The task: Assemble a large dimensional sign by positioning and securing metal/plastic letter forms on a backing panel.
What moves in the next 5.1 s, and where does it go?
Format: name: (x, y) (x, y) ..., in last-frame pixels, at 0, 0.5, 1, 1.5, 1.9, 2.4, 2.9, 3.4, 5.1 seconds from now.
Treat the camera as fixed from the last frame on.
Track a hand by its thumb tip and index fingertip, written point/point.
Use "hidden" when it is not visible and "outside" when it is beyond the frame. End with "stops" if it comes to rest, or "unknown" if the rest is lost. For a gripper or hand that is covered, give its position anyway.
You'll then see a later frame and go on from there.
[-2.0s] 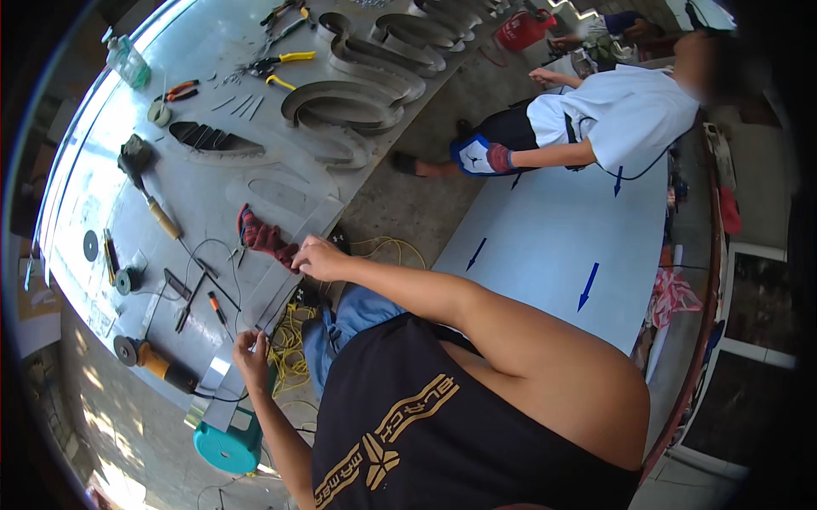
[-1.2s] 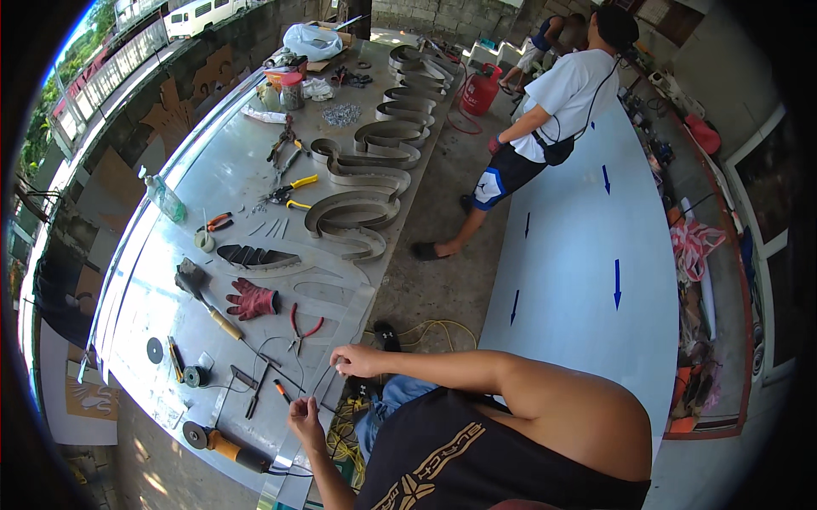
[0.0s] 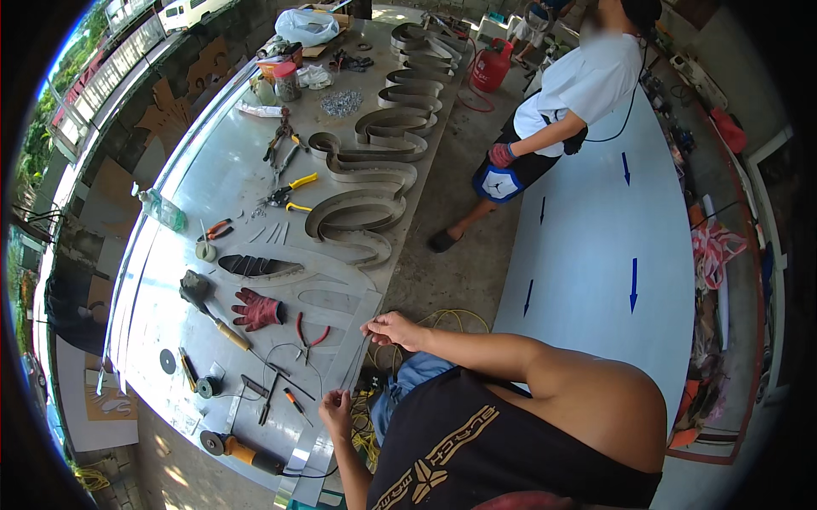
thin solder wire: (346, 376) (347, 380) (346, 381) (347, 385) (354, 374) (353, 355) stops
left hand: (345, 392)/(343, 396) (346, 398)/(344, 401) (347, 399)/(346, 401) (349, 401)/(348, 404) (352, 392)/(351, 395) (347, 371)/(344, 375) stops
right hand: (368, 327)/(361, 331) (367, 332)/(361, 335) (369, 334)/(363, 338) (364, 331)/(366, 332) (367, 322)/(369, 324) (366, 306)/(371, 310) (375, 298)/(380, 301) (374, 301)/(378, 304) (375, 297)/(379, 298)

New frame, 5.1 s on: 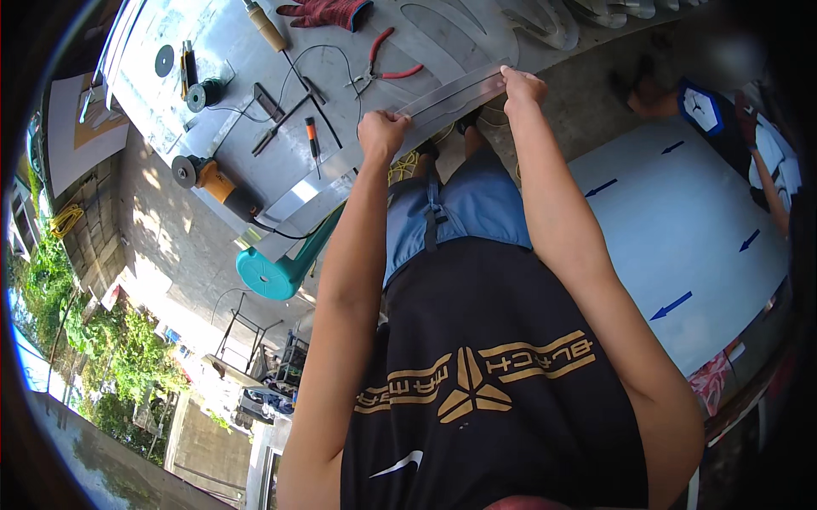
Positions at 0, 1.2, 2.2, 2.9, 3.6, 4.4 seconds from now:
orange and black screwdriver: (313, 140) hidden (449, 143) (430, 133) (426, 126) (430, 124)
right hand: (502, 67)/(506, 71) (315, 144)/(310, 141) (448, 152)/(448, 132) (432, 145)/(429, 124) (432, 143)/(428, 123) (441, 133)/(431, 115)

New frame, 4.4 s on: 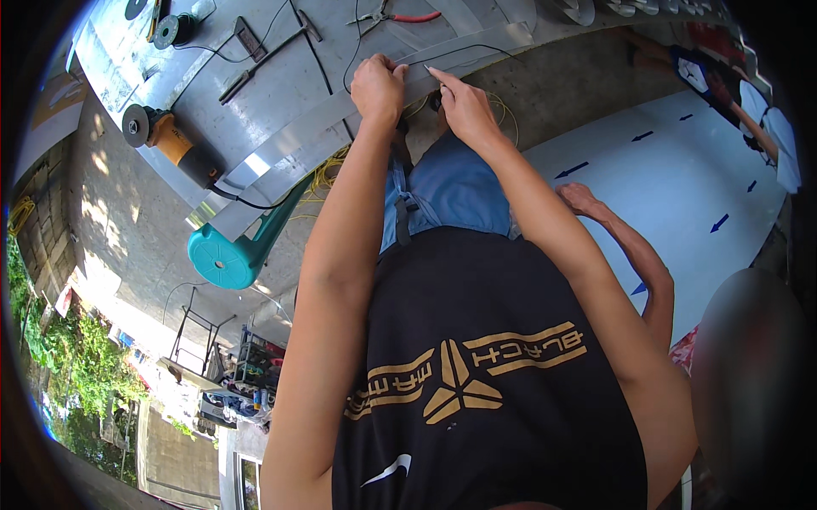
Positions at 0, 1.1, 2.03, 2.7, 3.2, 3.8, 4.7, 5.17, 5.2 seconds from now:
thin solder wire: (419, 61) (421, 61) (363, 69) stops
orange and black screwdriver: (435, 75) (439, 91) (488, 107) (498, 127) (491, 107) (458, 114) (491, 92) (511, 97) (512, 97)
steel try square: (245, 40) (245, 40) (245, 40) (226, 40) (209, 82) (169, 136) (450, 95) (478, 84) (481, 80)
left hand: (404, 70)/(390, 70) (399, 70)/(387, 70) (343, 50)/(332, 54) (273, 42)/(240, 51) (209, 81)/(202, 78) (190, 164)/(175, 158) (403, 124)/(395, 105) (372, 106)/(366, 96) (369, 106)/(362, 97)
right hand: (445, 87)/(434, 68) (451, 95)/(441, 86) (496, 116)/(488, 103) (504, 130)/(495, 118) (502, 113)/(493, 102) (466, 120)/(460, 107) (461, 99)/(456, 92) (480, 106)/(477, 95) (481, 106)/(479, 95)

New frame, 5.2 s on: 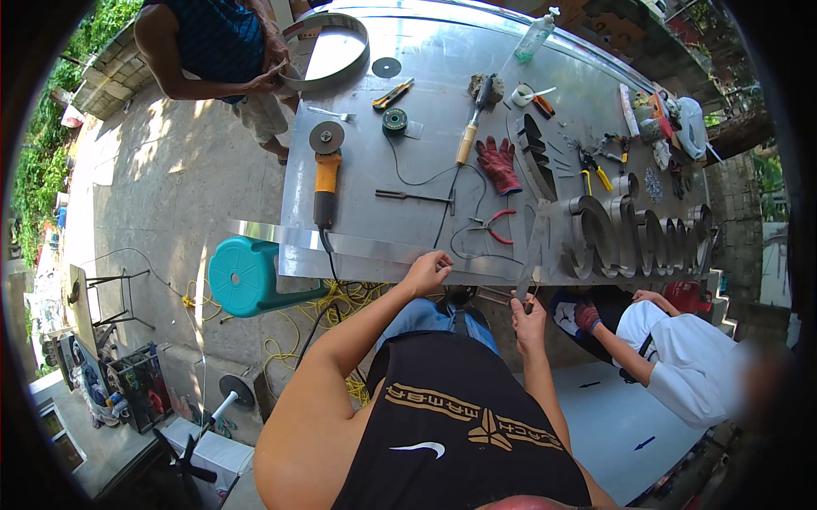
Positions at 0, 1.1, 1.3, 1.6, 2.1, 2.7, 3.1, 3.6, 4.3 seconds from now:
thin solder wire: (454, 250) (483, 227) (459, 200) (455, 241) stops
orange and black screwdriver: (530, 301) (518, 342) (513, 337) (487, 307) (477, 304) stops
steel try square: (525, 283) (521, 315) (517, 311) (489, 283) (482, 273) (479, 275) (483, 275) stops
long shiny metal strip: (386, 251) (386, 251) (386, 251) (386, 251) (404, 260) (400, 268) stops
left hand: (451, 270)/(448, 263) (482, 234)/(479, 227) (476, 189)/(465, 180) (468, 267)/(472, 250) (462, 286)/(469, 258) (449, 298)/(467, 270) (449, 298)/(469, 271) (451, 299)/(472, 276) (452, 298)/(475, 275)
right hand: (513, 299)/(514, 294) (505, 334)/(505, 331) (501, 331)/(502, 326) (475, 306)/(477, 303) (463, 299)/(468, 297) (464, 291)/(464, 295) stops

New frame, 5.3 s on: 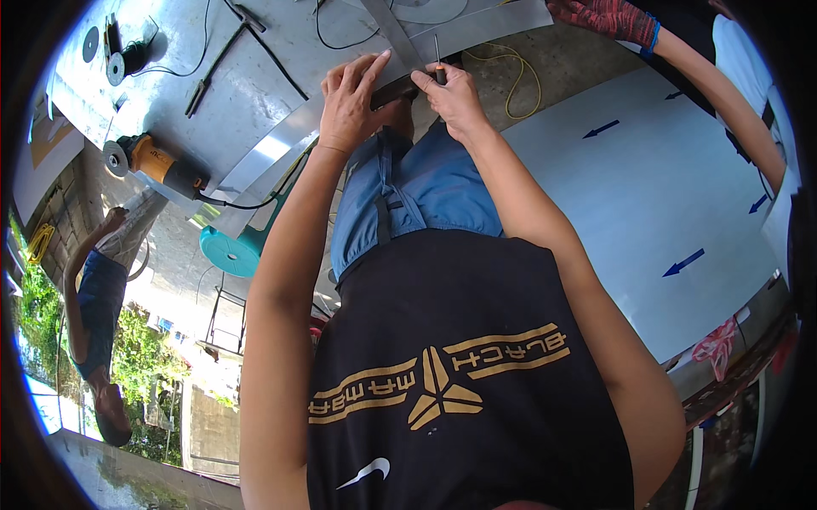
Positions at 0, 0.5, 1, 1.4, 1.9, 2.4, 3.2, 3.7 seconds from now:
left hand: (392, 103)/(388, 53) (394, 103)/(402, 60) (389, 105)/(400, 62) (391, 105)/(403, 60) (393, 106)/(407, 60) (394, 104)/(410, 59) stops

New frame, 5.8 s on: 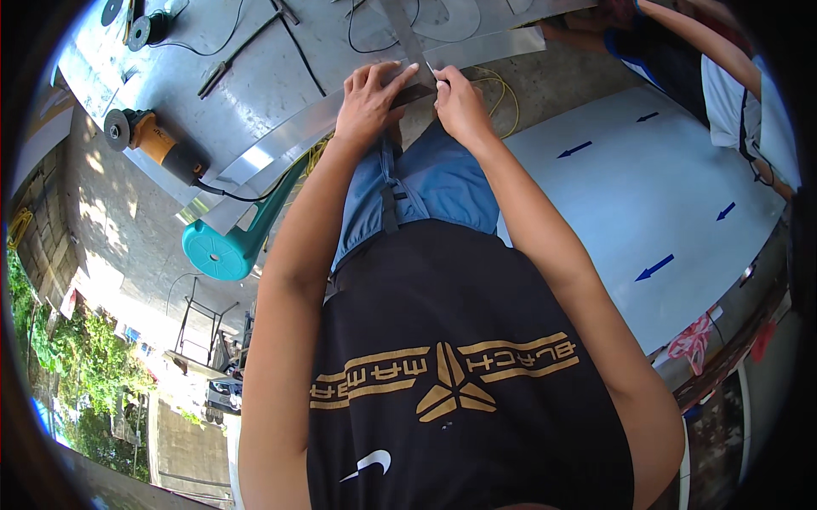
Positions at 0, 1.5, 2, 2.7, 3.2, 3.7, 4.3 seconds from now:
orange and black screwdriver: (437, 78) (498, 49) (468, 49) outside outside outside outside
steel try square: (412, 54) (206, 141) (199, 117) (199, 63) outside stops
left hand: (399, 109)/(418, 67) (280, 137)/(260, 129) (276, 100)/(256, 91) (259, 79)/(240, 74) (341, 63)/(329, 60) unknown
right hand: (440, 82)/(437, 75) (493, 57)/(497, 31) (477, 59)/(474, 46) outside outside outside outside

